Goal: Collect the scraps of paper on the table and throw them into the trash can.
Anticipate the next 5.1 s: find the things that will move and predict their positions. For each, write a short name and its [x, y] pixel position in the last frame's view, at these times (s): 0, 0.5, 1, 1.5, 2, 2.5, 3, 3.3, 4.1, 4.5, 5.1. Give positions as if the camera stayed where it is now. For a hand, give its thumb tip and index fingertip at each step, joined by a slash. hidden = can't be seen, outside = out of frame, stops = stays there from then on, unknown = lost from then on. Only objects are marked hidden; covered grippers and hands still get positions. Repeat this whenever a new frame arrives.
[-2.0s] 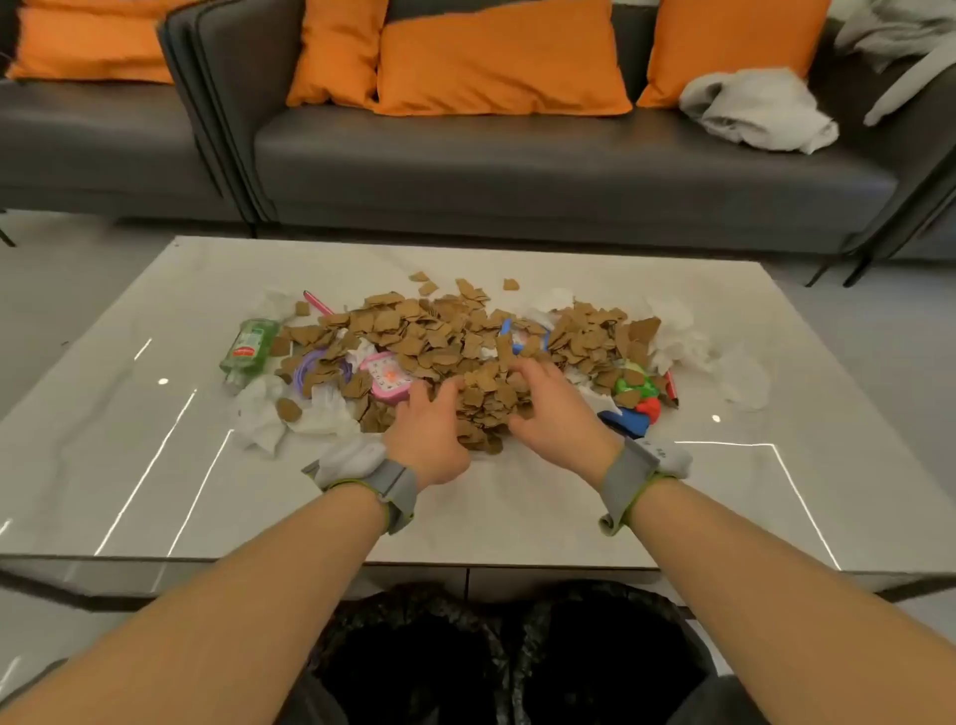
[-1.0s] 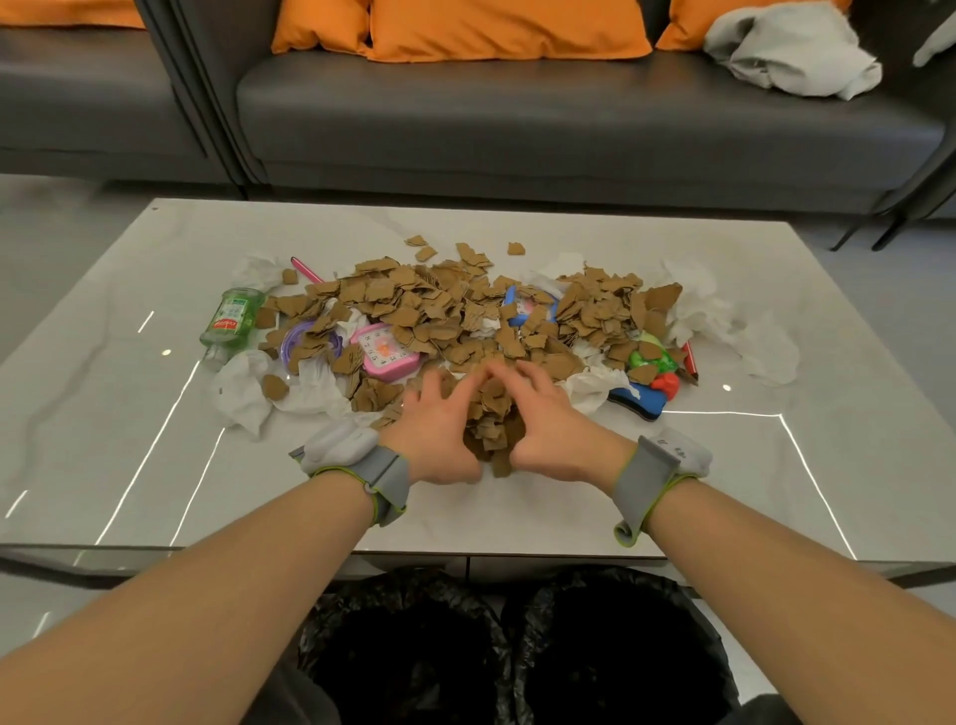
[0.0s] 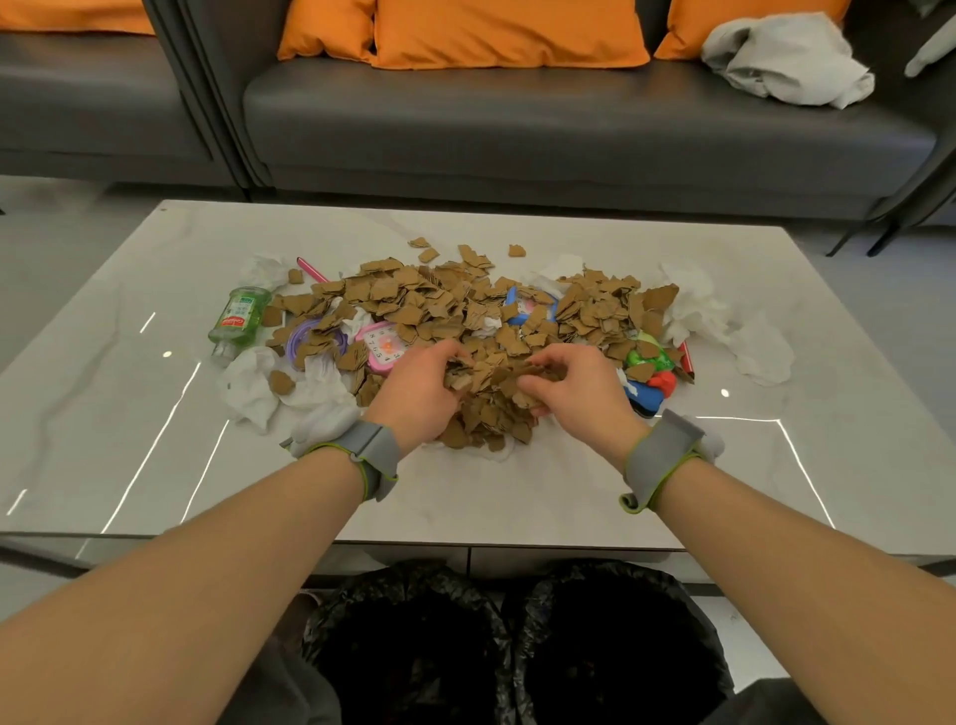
handful of brown paper scraps: [490, 386] [491, 363] [466, 448] [443, 592] [417, 677] stops
handful of brown paper scraps: hidden hidden hidden [486, 405] [486, 405] [486, 405] [497, 402] [499, 406] [508, 408] [509, 399] [507, 396]
left hand: [468, 380]/[471, 359] [452, 358]/[447, 344] [437, 466]/[436, 440] [420, 617]/[416, 600] [408, 631]/[408, 598] [445, 486]/[444, 489] [492, 450]/[473, 368] [500, 441]/[492, 359] [495, 417]/[501, 376] [484, 392]/[494, 385] [480, 382]/[485, 370]
right hand: [521, 379]/[522, 370] [529, 366]/[538, 351] [484, 476]/[485, 458] [450, 642]/[447, 641] [465, 642]/[443, 629] [491, 494]/[480, 484] [507, 436]/[511, 361] [513, 432]/[503, 398] [521, 424]/[504, 367] [527, 398]/[513, 387] [540, 400]/[531, 388]

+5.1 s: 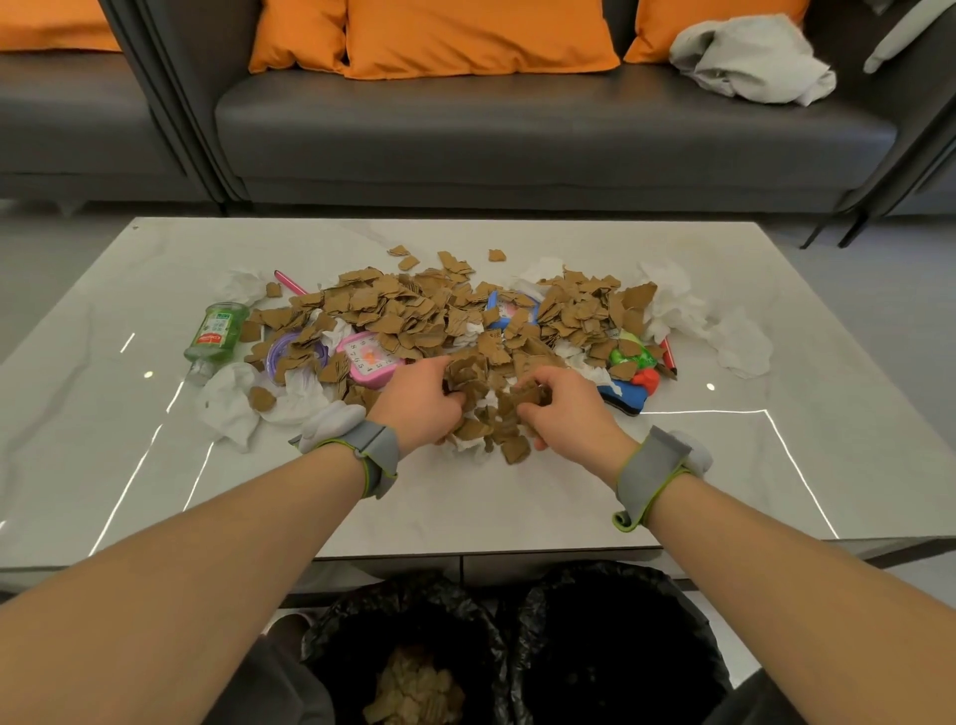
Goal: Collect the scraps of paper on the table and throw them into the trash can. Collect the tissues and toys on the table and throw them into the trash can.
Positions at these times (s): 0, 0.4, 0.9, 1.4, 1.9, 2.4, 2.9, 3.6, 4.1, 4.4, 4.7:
handful of brown paper scraps: [491, 401] [486, 418] [489, 420] [484, 378] [482, 396] [427, 543] [394, 694] [416, 706] hidden hidden hidden
crumpled white tissue: [586, 369] [586, 369] [586, 369] [586, 369] [586, 369] [586, 369] [586, 369] [586, 369] [586, 369] [551, 399] [544, 374]
left hand: [463, 388]/[468, 376] [466, 425]/[468, 399] [468, 412]/[470, 385] [449, 378]/[446, 361] [449, 406]/[446, 399] [403, 557]/[406, 555] [393, 678]/[388, 656] [501, 462]/[501, 471] [491, 447]/[525, 417] [469, 429]/[488, 417] [472, 416]/[470, 404]
right hand: [525, 404]/[515, 392] [501, 447]/[498, 392] [515, 438]/[504, 425] [519, 390]/[521, 375] [521, 400]/[517, 382] [448, 535]/[442, 517] [415, 689]/[406, 660] [539, 481]/[525, 466] [615, 413]/[604, 361] [574, 404]/[580, 383] [566, 380]/[577, 391]

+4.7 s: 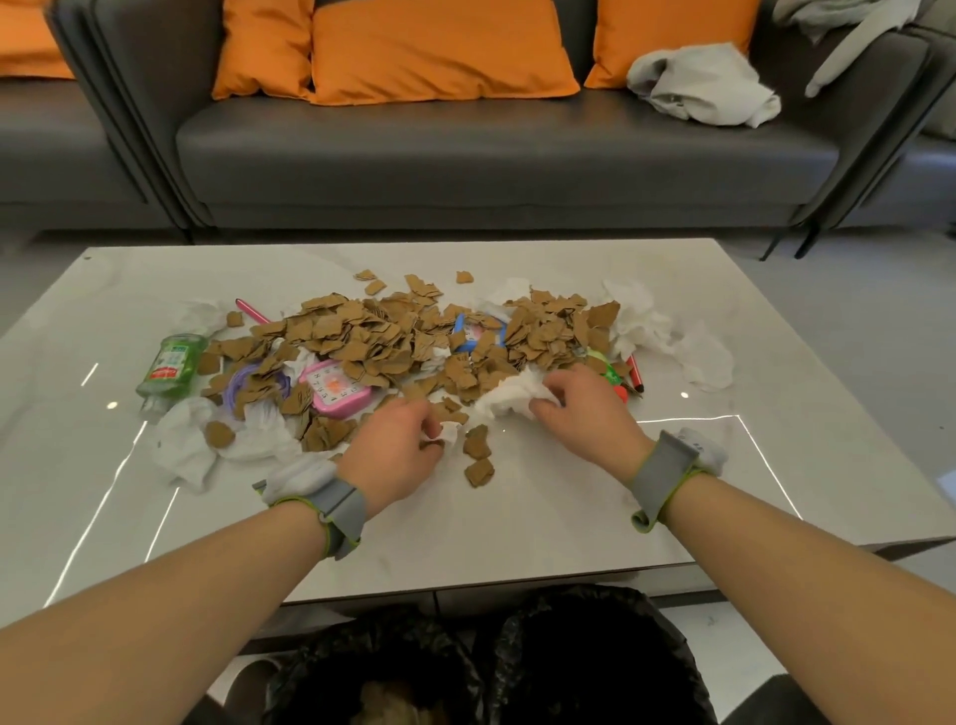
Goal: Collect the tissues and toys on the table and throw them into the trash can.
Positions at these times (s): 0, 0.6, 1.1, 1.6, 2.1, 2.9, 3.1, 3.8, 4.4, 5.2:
crumpled white tissue: [512, 396] [544, 356] [522, 429] [525, 389] [581, 383] [545, 429] [564, 397] [618, 393] [502, 433] [487, 407]
white tissue: [445, 433] [428, 399] [426, 401] [421, 373] [414, 372] [468, 416] [476, 420] [482, 447] [374, 426] [302, 370]
blue and black toy: [586, 419] [586, 419] [577, 420] [567, 422] [558, 423] [540, 443] [535, 447] hidden hidden hidden
left hand: [439, 443]/[437, 431] [415, 390]/[419, 383] [412, 368]/[408, 368] [409, 364]/[395, 355] [395, 340]/[404, 344] [462, 411]/[446, 407] [462, 410]/[450, 407] [471, 432]/[461, 430] [360, 452]/[361, 411] [386, 396]/[340, 366]
right hand: [533, 402]/[545, 413] [557, 361]/[564, 356] [548, 449]/[541, 390] [539, 394]/[536, 391] [579, 364]/[599, 383] [550, 441]/[561, 429] [576, 416]/[585, 406] [614, 423]/[647, 363] [503, 468]/[510, 435] [478, 444]/[481, 400]

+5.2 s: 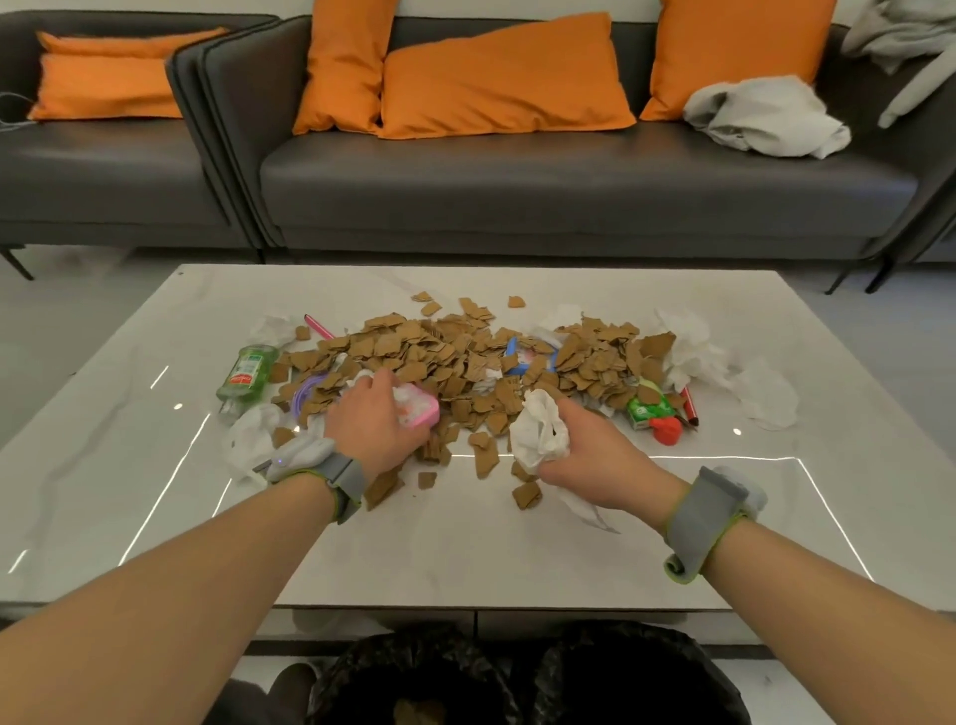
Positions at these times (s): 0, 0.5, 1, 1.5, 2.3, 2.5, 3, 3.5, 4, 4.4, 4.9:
crumpled white tissue: [539, 429] [524, 420] [506, 434] [498, 442] [513, 430] [536, 397] [610, 435] [685, 604] [629, 713] outside outside
white tissue: [363, 383] [351, 382] [329, 425] [332, 413] [373, 367] [381, 376] [492, 431] [532, 626] [532, 711] outside outside
blue and black toy: hidden hidden hidden hidden hidden hidden [572, 429] [644, 661] hidden hidden hidden
pink toy phone: [411, 407] [368, 379] [315, 408] [327, 377] [382, 370] [386, 339] [470, 389] [584, 570] [605, 674] [613, 691] [634, 711]
left hand: [441, 412]/[399, 381] [384, 369]/[367, 347] [328, 405]/[344, 396] [343, 375]/[324, 365] [403, 386]/[375, 339] [402, 347]/[379, 310] [479, 393]/[502, 399] [626, 608]/[626, 589] outside/[648, 716] outside/[625, 678] outside/[629, 671]
right hand: [530, 465]/[534, 422] [509, 470]/[510, 427] [487, 493]/[484, 452] [480, 495]/[478, 460] [502, 480]/[498, 444] [517, 457]/[504, 409] [573, 440]/[553, 437] [643, 650]/[650, 675] outside/[649, 708] outside outside

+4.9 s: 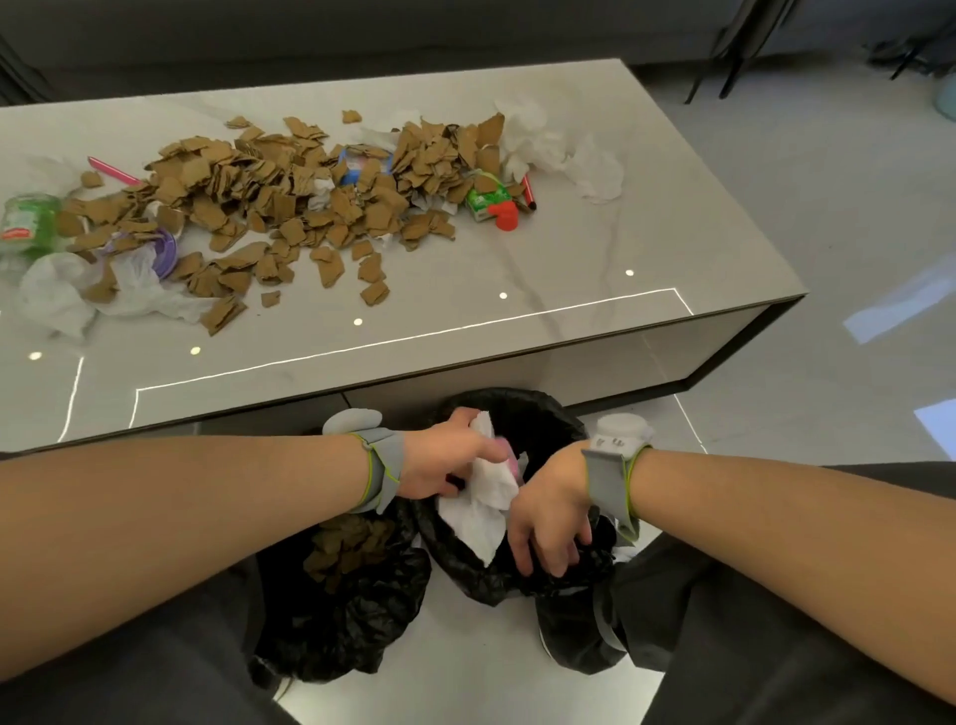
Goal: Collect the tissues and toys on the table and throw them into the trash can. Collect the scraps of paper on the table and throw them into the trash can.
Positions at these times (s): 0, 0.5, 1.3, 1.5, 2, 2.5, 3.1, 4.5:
handful of brown paper scraps: hidden hidden [414, 189] [402, 203] [373, 225] [385, 247] [393, 279] [399, 289]
white tissue: [480, 504] [509, 501] stops
pink toy phone: [506, 457] [465, 471] stops
left hand: [503, 457]/[486, 418] [456, 408]/[465, 406] [329, 268]/[351, 225] [326, 265]/[338, 205] [324, 260]/[326, 170] [334, 262]/[354, 199] [357, 272]/[371, 216] [371, 301]/[363, 236]
right hand: [555, 563]/[529, 564] [484, 398]/[477, 405] [442, 153]/[455, 124] [425, 151]/[431, 98] [392, 206]/[364, 172] [390, 202]/[375, 166] [390, 243]/[370, 214] [400, 300]/[392, 230]

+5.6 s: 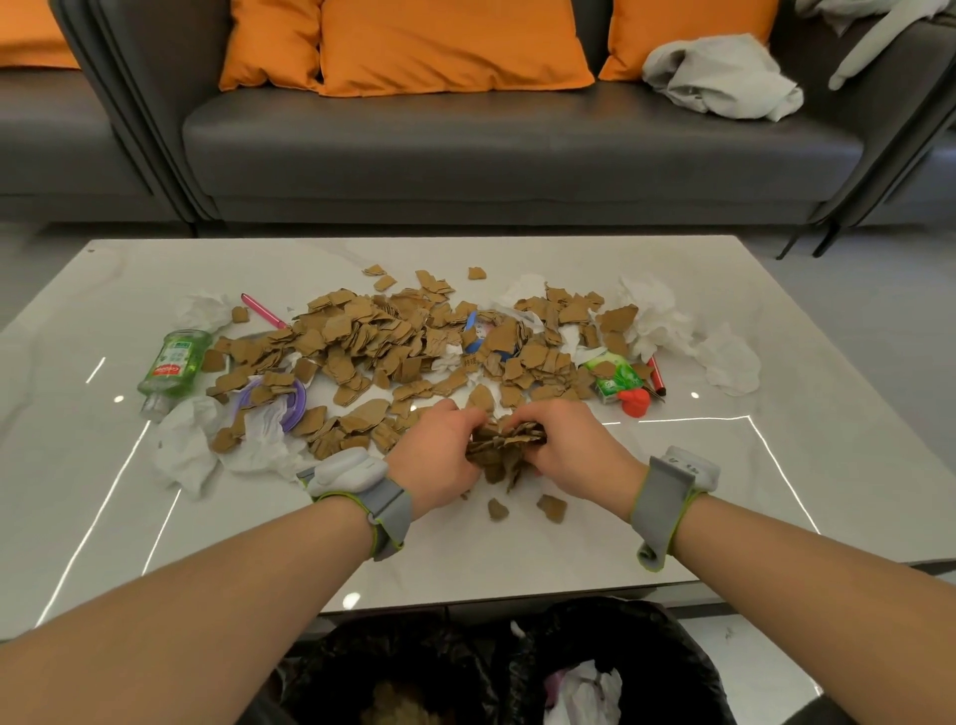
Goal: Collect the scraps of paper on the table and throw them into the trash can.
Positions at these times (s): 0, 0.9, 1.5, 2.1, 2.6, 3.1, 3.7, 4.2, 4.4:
handful of brown paper scraps: [502, 445] [481, 437] [413, 642] outside stops
small heap of brown paper scraps: hidden hidden [488, 466] [488, 466] [488, 466] [470, 454] [475, 448] [472, 478] [471, 484]
left hand: [477, 455]/[486, 434] [422, 520]/[435, 496] outside/[347, 713] outside/[371, 714] [379, 499]/[385, 452] [409, 461]/[424, 408] [430, 469]/[444, 401] [439, 498]/[460, 426] [428, 510]/[449, 440]
right hand: [525, 444]/[499, 434] [499, 475]/[485, 456] outside outside/[390, 713] [502, 511]/[511, 474] [521, 455]/[513, 416] [510, 454]/[504, 410] [489, 499]/[478, 437] [501, 515]/[495, 458]

